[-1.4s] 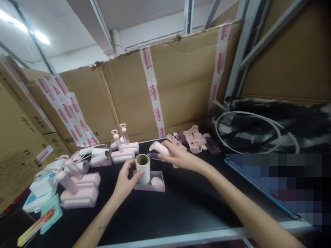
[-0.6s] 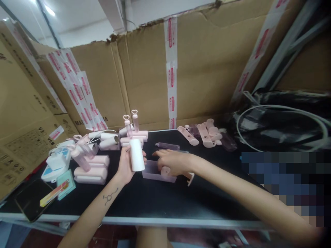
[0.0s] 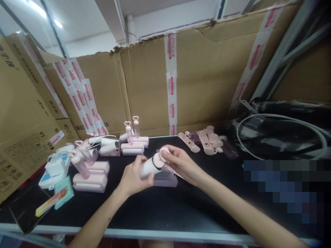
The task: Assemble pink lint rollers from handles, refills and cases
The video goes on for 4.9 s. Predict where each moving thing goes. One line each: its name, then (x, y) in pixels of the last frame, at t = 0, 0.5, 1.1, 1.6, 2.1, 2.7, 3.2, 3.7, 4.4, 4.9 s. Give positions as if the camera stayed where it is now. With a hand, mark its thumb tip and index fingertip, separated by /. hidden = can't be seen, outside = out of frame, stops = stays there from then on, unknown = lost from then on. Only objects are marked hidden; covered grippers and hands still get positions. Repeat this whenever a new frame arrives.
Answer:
white lint refill roll: (149, 167) (152, 171) (154, 158) (153, 167) (147, 168) (143, 164) (149, 160) (164, 161) (157, 188) (168, 236)
pink roller frame: hidden hidden (186, 172) (186, 172) (186, 172) (180, 170) (181, 157) (180, 163) (170, 195) (188, 240)
left hand: (152, 175)/(150, 162) (153, 176)/(157, 160) (146, 145)/(160, 151) (144, 151)/(156, 155) unknown
right hand: (161, 152)/(161, 155) (160, 154)/(155, 155) (161, 174)/(155, 157) (154, 178)/(145, 162) (153, 187)/(143, 166) (177, 167)/(176, 165) (179, 141)/(168, 144) (178, 147)/(173, 150) (172, 176)/(164, 159) (189, 243)/outside

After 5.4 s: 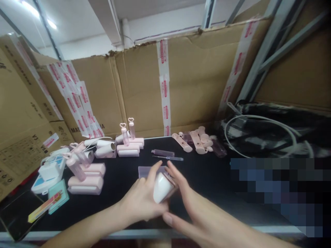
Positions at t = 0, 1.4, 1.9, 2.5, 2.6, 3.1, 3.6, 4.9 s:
white lint refill roll: (162, 187) (160, 185) (161, 183) (159, 183) (159, 182) (161, 186) (154, 184) (150, 193)
translucent roller case: (147, 172) (161, 188) (162, 187) (161, 186) (161, 186) (164, 189) (161, 194) (151, 198)
pink roller frame: (171, 186) (160, 176) (161, 175) (159, 175) (158, 175) (159, 180) (163, 186) (147, 186)
translucent pink handle: (163, 153) (163, 153) (156, 152) (146, 160) (146, 160) (149, 163) (156, 167) (145, 164)
left hand: (169, 201)/(162, 162) (154, 189)/(153, 162) (154, 189)/(155, 165) (154, 189)/(153, 165) (153, 188)/(152, 167) (163, 194)/(147, 175) unknown
right hand: (170, 212)/(167, 164) (176, 138)/(174, 139) (165, 156)/(165, 153) (161, 163)/(160, 162) (161, 163)/(159, 163) (159, 165)/(160, 166) (159, 168)/(158, 166) (203, 137)/(204, 135)

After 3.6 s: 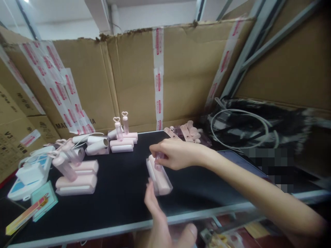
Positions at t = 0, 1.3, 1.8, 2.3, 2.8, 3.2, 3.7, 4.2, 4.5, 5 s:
white lint refill roll: (152, 176) (149, 186) (145, 188) (144, 187) (141, 189) (141, 190) (145, 189) (144, 190) (142, 193) (144, 192)
translucent roller case: (159, 186) (149, 191) (146, 191) (145, 190) (142, 192) (142, 193) (145, 192) (145, 193) (142, 196) (145, 195)
pink roller frame: (161, 178) (146, 180) (144, 181) (143, 179) (142, 182) (142, 183) (147, 181) (145, 184) (144, 184) (147, 183)
translucent pink handle: (159, 160) (147, 158) (141, 161) (139, 164) (135, 169) (134, 171) (133, 173) (131, 176) (130, 177) hidden
pink heart-loop handle cap: hidden (198, 126) (188, 130) (172, 138) (142, 151) (141, 152) (143, 148) (142, 154) (139, 150) (141, 148)
right hand: (156, 161)/(156, 159) (193, 129)/(193, 127) (190, 135)/(189, 131) unknown

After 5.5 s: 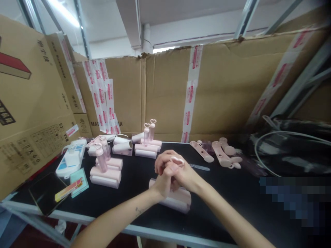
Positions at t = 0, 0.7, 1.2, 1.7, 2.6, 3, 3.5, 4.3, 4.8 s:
white lint refill roll: (175, 203) (177, 209) (180, 210) (178, 206) (185, 204) (194, 212) (185, 211) (183, 193) (183, 184)
translucent roller case: (174, 207) (183, 221) (186, 216) (176, 201) (198, 210) (220, 226) (200, 220) (189, 239) (189, 196)
pink roller frame: (176, 196) (183, 205) (186, 204) (179, 193) (197, 200) (214, 213) (198, 209) (187, 221) (185, 180)
translucent pink handle: hidden (179, 182) hidden hidden (194, 177) (206, 186) (198, 188) (188, 190) (196, 158)
pink heart-loop handle cap: (176, 163) (186, 165) (191, 161) (176, 154) (200, 161) (226, 167) (216, 174) (202, 182) (206, 140)
left hand: (175, 166)/(178, 172) (159, 158)/(182, 179) (175, 155)/(179, 175) (179, 166)/(181, 175) (194, 174)/(191, 165) (202, 172)/(201, 183) (207, 190)/(197, 181) (203, 184)/(191, 182) (105, 184)/(87, 173)
right hand: (165, 168)/(163, 174) (167, 161)/(159, 160) (170, 161)/(151, 167) (166, 164)/(163, 180) (188, 149)/(176, 149) (194, 165)/(174, 161) (179, 148)/(188, 166) (181, 159)/(174, 155) (185, 186)/(182, 167)

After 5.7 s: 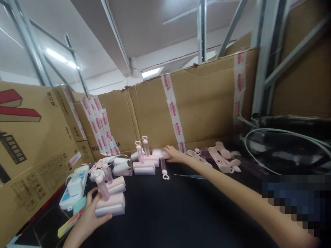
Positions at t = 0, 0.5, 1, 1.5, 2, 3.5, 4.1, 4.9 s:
pink roller frame: (161, 155) (155, 151) stops
translucent pink handle: (163, 165) (152, 143) (152, 143) (152, 143) (152, 143) hidden hidden hidden
pink heart-loop handle cap: (165, 175) (151, 134) stops
assembled pink lint roller: (110, 205) (113, 205) (116, 213) (144, 196) (156, 184) (152, 187) (167, 182) (183, 164)
assembled pink lint roller: (115, 187) (116, 185) (124, 189) (148, 178) (158, 163) (158, 159) stops
assembled pink lint roller: (144, 167) (144, 167) (143, 168) (173, 164) (181, 165) (179, 158) (175, 157) (175, 157)
assembled pink lint roller: (151, 161) (151, 161) (149, 159) (168, 157) (175, 156) (174, 151) stops
small clear screwdriver: (191, 176) (191, 176) (191, 176) (191, 176) (191, 176) (191, 176) (200, 190) (182, 182)
left hand: (107, 211)/(105, 191) (110, 213)/(109, 189) (114, 222)/(115, 196) (144, 206)/(141, 181) (155, 190)/(152, 162) (153, 155)/(153, 152) (168, 189)/(163, 172) (125, 175)/(123, 163)
right hand: (168, 161)/(161, 151) (159, 150)/(157, 146) (149, 175)/(146, 161) (180, 169)/(172, 155) (182, 155)/(177, 147) (181, 160)/(179, 150) (211, 190)/(204, 191) (193, 182)/(187, 181)

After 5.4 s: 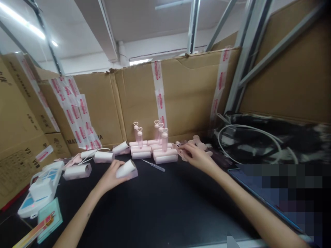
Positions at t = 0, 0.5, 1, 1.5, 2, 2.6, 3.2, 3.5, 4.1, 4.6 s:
white lint refill roll: (125, 169) (153, 168) (133, 161) (130, 162) (139, 166) (144, 175) (141, 168) (149, 178) (157, 184) (135, 169)
translucent roller case: (130, 175) (158, 186) stops
pink roller frame: (184, 154) (191, 147) (183, 188) (220, 203) (220, 203) (220, 203) (220, 203) (220, 203) (220, 203) (192, 193)
round pink end cap: hidden hidden (157, 182) (148, 181) (151, 167) (156, 172) hidden hidden hidden (138, 177)
round pink end cap: hidden hidden (148, 183) hidden hidden hidden (153, 163) (155, 160) (157, 163) hidden
left hand: (127, 177)/(125, 165) (156, 171)/(149, 163) (130, 154)/(136, 157) (124, 153)/(129, 154) (133, 158)/(146, 155) (139, 168)/(146, 159) (138, 159)/(140, 162) (148, 168)/(148, 175) (156, 173)/(148, 160) (131, 156)/(133, 156)
right hand: (180, 152)/(178, 152) (188, 148)/(185, 146) (177, 181)/(181, 183) (148, 183)/(145, 182) (150, 167)/(148, 154) (150, 179)/(153, 157) (150, 168)/(147, 166) (156, 154)/(146, 151) (155, 161)/(148, 157) (191, 192)/(189, 188)

